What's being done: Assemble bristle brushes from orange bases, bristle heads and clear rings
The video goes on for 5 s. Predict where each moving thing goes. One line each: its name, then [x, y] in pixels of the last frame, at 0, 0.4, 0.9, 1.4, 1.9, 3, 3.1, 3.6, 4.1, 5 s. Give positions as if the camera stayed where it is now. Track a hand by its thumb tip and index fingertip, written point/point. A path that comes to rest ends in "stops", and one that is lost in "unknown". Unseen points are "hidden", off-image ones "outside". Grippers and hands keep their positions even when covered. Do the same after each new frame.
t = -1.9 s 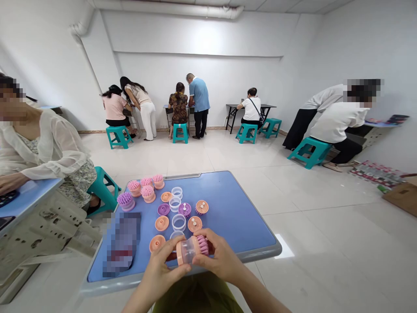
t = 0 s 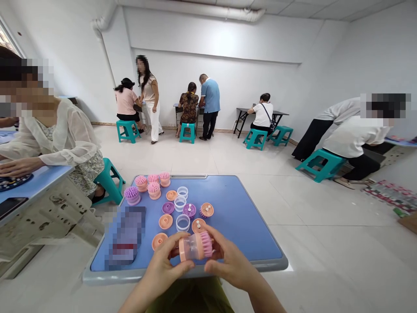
pink bristle brush with clear body and orange base: [195, 247] [190, 248] [194, 258] [190, 239] [201, 245] [156, 174] [157, 172] [173, 171] [172, 180] [173, 179]
left hand: [192, 263]/[191, 236] [189, 265]/[188, 237] [189, 275]/[191, 241] [185, 251]/[195, 224] [196, 253]/[208, 226] [165, 178]/[161, 169] [166, 174]/[162, 167] [179, 172]/[177, 168] [180, 178]/[180, 172] [179, 194]/[180, 191]
right hand: [202, 258]/[196, 233] [201, 261]/[196, 233] [203, 254]/[200, 249] [200, 243]/[198, 229] [203, 249]/[199, 231] [179, 194]/[175, 196] [177, 193]/[176, 194] [205, 188]/[200, 191] [215, 195]/[211, 198] [207, 218]/[203, 202]

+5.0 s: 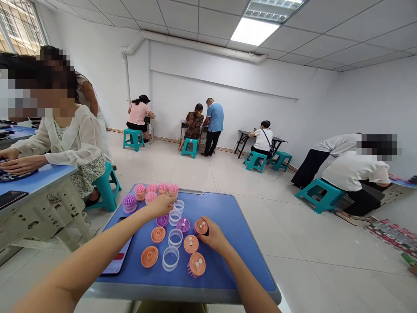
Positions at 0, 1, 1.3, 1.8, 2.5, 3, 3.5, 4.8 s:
orange head with pink bristles: [201, 227] [216, 222] [204, 229] [189, 247] [192, 257] [188, 256] [188, 253] [220, 236]
clear plastic ring: [179, 206] [185, 200] [183, 223] [169, 245] [173, 256] [176, 259] [176, 258] [209, 233]
left hand: [176, 207]/[177, 203] [188, 203]/[189, 195] [181, 231]/[189, 205] [179, 252]/[172, 230] [179, 266]/[177, 246] [186, 273]/[186, 245] [184, 268]/[185, 244] [173, 206]/[177, 198]
right hand: [200, 236]/[199, 218] [211, 227]/[214, 215] [197, 239]/[200, 217] [185, 261]/[188, 233] [190, 269]/[182, 248] [188, 272]/[180, 251] [186, 262]/[183, 246] [216, 238]/[216, 228]

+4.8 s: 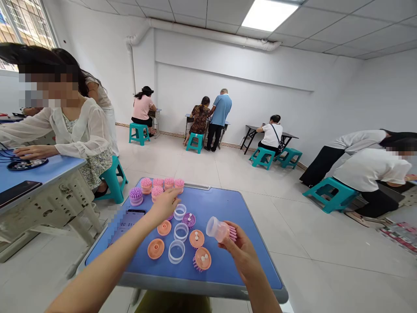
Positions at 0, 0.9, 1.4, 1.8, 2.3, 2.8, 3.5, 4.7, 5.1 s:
orange head with pink bristles: [227, 233] [239, 235] [219, 231] [217, 235] [205, 247] [206, 247] [204, 250] [206, 254] [203, 224]
clear plastic ring: [215, 229] [225, 229] [206, 225] [206, 230] [192, 243] [193, 242] [187, 241] [196, 254] [194, 226]
orange round base: hidden hidden [198, 201] [194, 226] [184, 242] [182, 240] [180, 239] [187, 254] [187, 226]
right hand: [223, 235]/[222, 224] [238, 236]/[234, 225] [216, 236]/[219, 216] [208, 242]/[212, 222] [201, 259]/[196, 235] [201, 258]/[198, 233] [200, 257]/[195, 234] [199, 270]/[196, 243] [197, 228]/[199, 215]

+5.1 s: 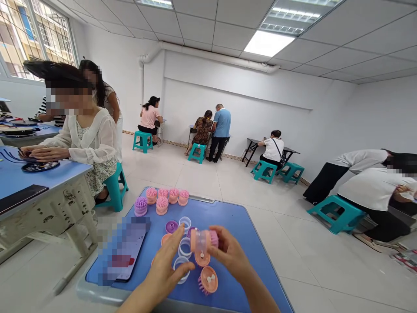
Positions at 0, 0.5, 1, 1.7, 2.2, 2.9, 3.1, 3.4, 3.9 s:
orange head with pink bristles: [211, 240] [196, 199] stops
clear plastic ring: [201, 241] [194, 203] stops
orange round base: [194, 241] [192, 206] stops
orange head with pink bristles: [208, 280] [208, 280] [208, 280] [208, 280] [208, 280] [210, 280] [215, 282] [211, 292] [210, 303]
clear plastic ring: [181, 270] [181, 270] [181, 270] [181, 270] [181, 270] [182, 270] [184, 282] [188, 293] [191, 307]
right hand: [206, 244]/[207, 230] [192, 197]/[195, 192] [195, 199]/[197, 193] [228, 275]/[224, 274] [216, 294]/[218, 273] [207, 286]/[212, 266] [212, 292]/[216, 268] [210, 310]/[210, 279] outside/[201, 283]

